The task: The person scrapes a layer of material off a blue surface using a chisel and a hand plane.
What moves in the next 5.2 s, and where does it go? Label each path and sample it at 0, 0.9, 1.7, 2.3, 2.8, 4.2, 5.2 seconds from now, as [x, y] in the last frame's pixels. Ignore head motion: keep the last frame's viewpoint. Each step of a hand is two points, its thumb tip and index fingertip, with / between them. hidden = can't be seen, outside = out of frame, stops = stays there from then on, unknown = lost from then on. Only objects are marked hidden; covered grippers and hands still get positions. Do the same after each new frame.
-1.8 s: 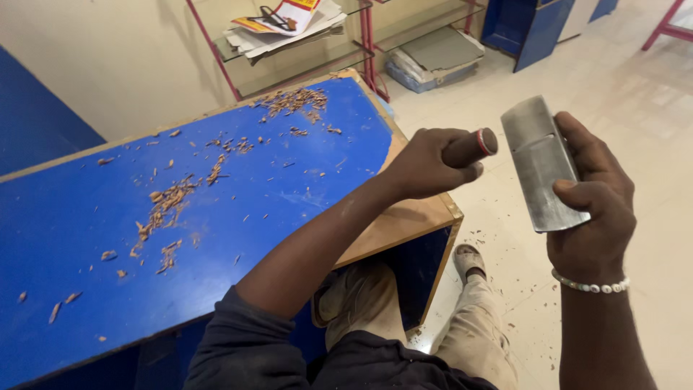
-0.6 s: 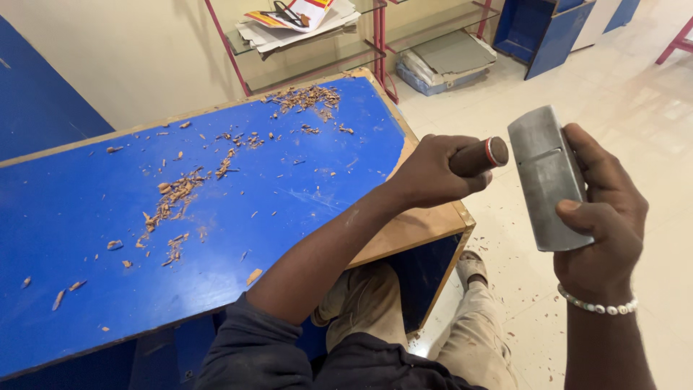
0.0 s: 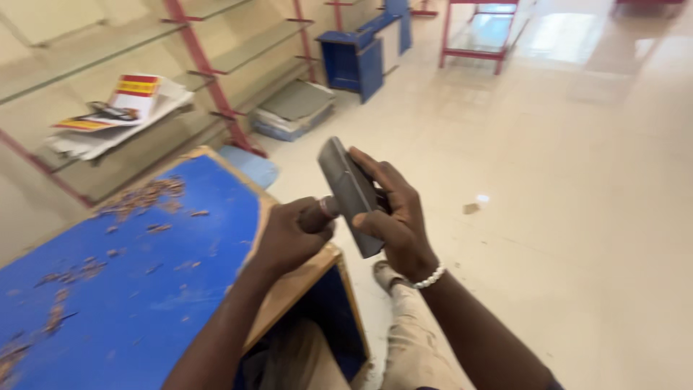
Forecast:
wide chisel with dark wooden handle: [302, 222] [315, 224] [307, 220] [292, 214] [292, 220] [281, 220] [298, 222]
small metal hand plane: [351, 195] [357, 200] [364, 198] [356, 215] [330, 201] [360, 215] [353, 219]
left hand: [333, 226]/[327, 217] [344, 229]/[337, 221] [335, 224]/[329, 215] [321, 221]/[317, 208] [321, 228]/[316, 218] [317, 218]/[311, 200] [325, 230]/[321, 213]
right hand: [362, 224]/[353, 151] [368, 223]/[356, 167] [382, 225]/[368, 153] [377, 240]/[358, 174] [343, 230]/[333, 157] [377, 232]/[357, 181] [374, 244]/[350, 176]

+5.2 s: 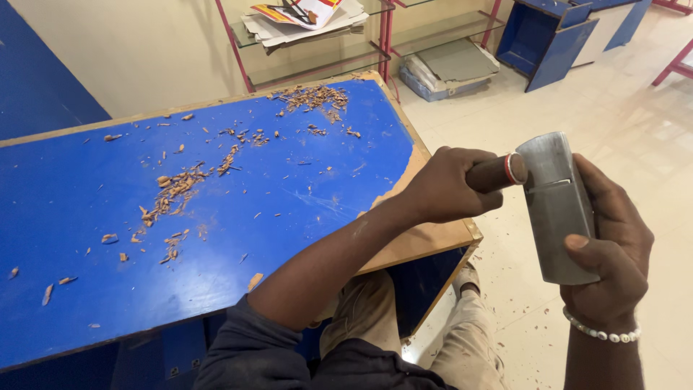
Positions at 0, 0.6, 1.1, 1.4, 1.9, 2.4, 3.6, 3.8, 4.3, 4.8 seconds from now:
wide chisel with dark wooden handle: [468, 179] [468, 189] [454, 172] [450, 173] [463, 184] [460, 192] [454, 188] [408, 193] [440, 166] [440, 174]
small metal hand plane: [558, 208] [551, 192] [542, 171] [671, 214] [549, 175] [655, 181] [561, 202] [609, 197] [592, 204] [604, 197]
left hand: [496, 201]/[497, 181] [493, 213]/[496, 192] [486, 193]/[487, 172] [483, 192]/[483, 169] [490, 203]/[496, 182] [483, 206]/[484, 192] [469, 210]/[467, 201] [453, 202]/[449, 187] [480, 184]/[478, 161] [473, 194]/[476, 172]
right hand: [581, 248]/[576, 160] [567, 235]/[576, 149] [537, 210]/[574, 124] [548, 202]/[600, 116] [555, 205]/[572, 147] [637, 214]/[667, 129] [581, 226]/[608, 174] [622, 231]/[650, 158] [612, 238]/[608, 174] [605, 226]/[613, 161]

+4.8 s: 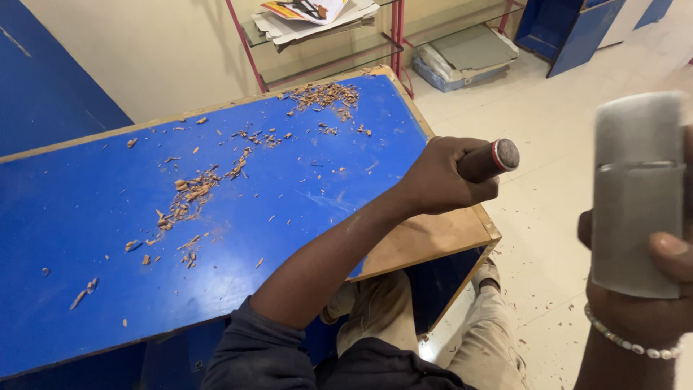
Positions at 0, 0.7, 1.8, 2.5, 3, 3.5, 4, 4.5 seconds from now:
wide chisel with dark wooden handle: [458, 170] [459, 173] [460, 190] [467, 190] [464, 194] [423, 190] [351, 142] [296, 188]
small metal hand plane: [639, 195] [611, 168] [679, 184] [643, 197] [556, 183] [566, 209] [548, 195] [381, 151]
left hand: [493, 191]/[496, 168] [494, 192]/[496, 171] [489, 209]/[487, 192] [500, 208]/[501, 192] [504, 209]/[504, 194] [472, 213]/[471, 196] [391, 135]/[377, 128] [343, 192]/[335, 180]
right hand: [639, 227]/[650, 155] [574, 199]/[603, 127] [619, 223]/[643, 145] [646, 248]/[666, 180] [655, 250]/[675, 189] [570, 235]/[591, 171] [550, 229]/[567, 153] [391, 172]/[376, 137]

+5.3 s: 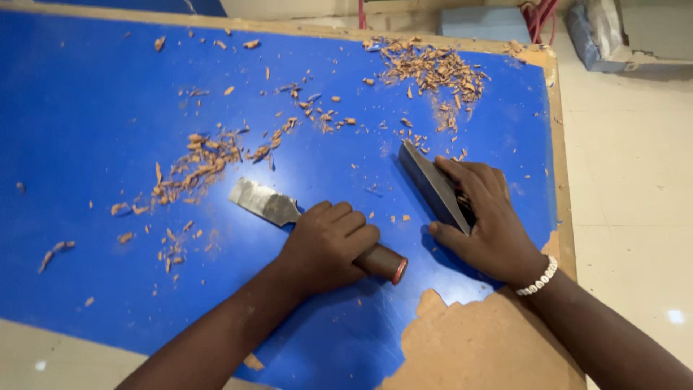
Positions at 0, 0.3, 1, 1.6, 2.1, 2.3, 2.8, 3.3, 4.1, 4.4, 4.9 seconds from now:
wide chisel with dark wooden handle: [316, 231] [317, 232] [306, 221] [403, 250] [499, 294] [522, 290] [554, 331] [593, 375] [573, 366] [583, 373] [573, 364]
small metal hand plane: [437, 187] [458, 189] stops
left hand: [367, 259]/[365, 245] [372, 260]/[366, 240] [365, 236]/[344, 215] [447, 249]/[441, 231] [526, 320]/[478, 255] [554, 327]/[512, 262] [577, 359]/[523, 270] outside/[554, 323] outside/[541, 332] outside/[561, 339] [666, 382]/[630, 387]
right hand: [433, 232]/[442, 161] [420, 272]/[444, 174] [435, 232]/[424, 198] [448, 279]/[435, 218] [568, 329]/[547, 273] [602, 282]/[561, 260] [628, 384]/[581, 326] outside/[627, 373] [622, 388]/[583, 333] outside/[600, 344] outside/[647, 351]

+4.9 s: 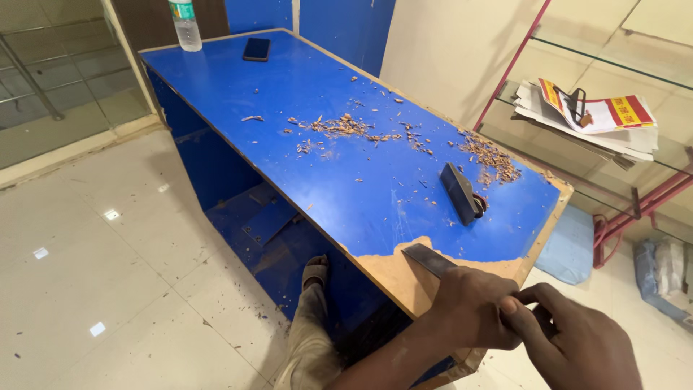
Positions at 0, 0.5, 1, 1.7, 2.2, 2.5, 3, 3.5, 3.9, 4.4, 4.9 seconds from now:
wide chisel with dark wooden handle: [473, 286] [477, 288] [470, 296] [474, 285] [478, 288] [469, 294] [466, 297] [463, 299] [457, 303] [445, 299] [447, 295]
left hand: [521, 307]/[501, 310] [512, 308]/[496, 296] [503, 333]/[487, 318] [530, 312]/[500, 307] [525, 315]/[521, 299] [523, 332]/[507, 316] [511, 347]/[499, 329] [514, 346]/[499, 331] [509, 348]/[485, 339] [495, 349]/[474, 333] [497, 337]/[475, 330]
right hand: [509, 307]/[524, 306] [513, 291]/[515, 240] [586, 330]/[522, 270] [541, 299]/[516, 275] [511, 278]/[555, 207] [530, 339]/[559, 244] outside/[604, 274] [589, 372]/[560, 310] [569, 383]/[545, 319] [486, 345]/[488, 316] [489, 322]/[490, 314]

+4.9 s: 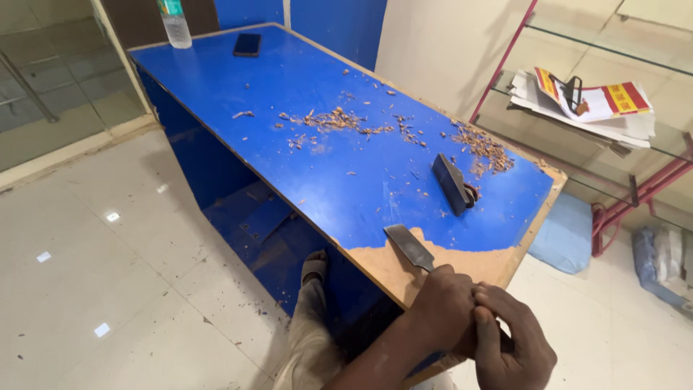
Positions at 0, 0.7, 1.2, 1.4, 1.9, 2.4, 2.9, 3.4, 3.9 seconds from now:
wide chisel with dark wooden handle: [443, 284] [454, 303] [455, 286] [440, 269] [454, 286] [443, 281] [439, 282] [432, 272] [410, 238]
left hand: [492, 324]/[471, 318] [492, 346]/[472, 336] [501, 331]/[477, 313] [472, 316]/[458, 298] [490, 331]/[466, 318] [479, 327]/[461, 317] [479, 323]/[458, 309] [465, 306]/[457, 294] [438, 271]/[441, 220]
right hand: [483, 310]/[485, 301] [457, 334]/[473, 327] [462, 305]/[472, 297] [449, 293]/[456, 282] [452, 314]/[464, 300] [444, 310]/[456, 296] [433, 313]/[445, 301] [429, 305]/[442, 293] [428, 276]/[438, 250]

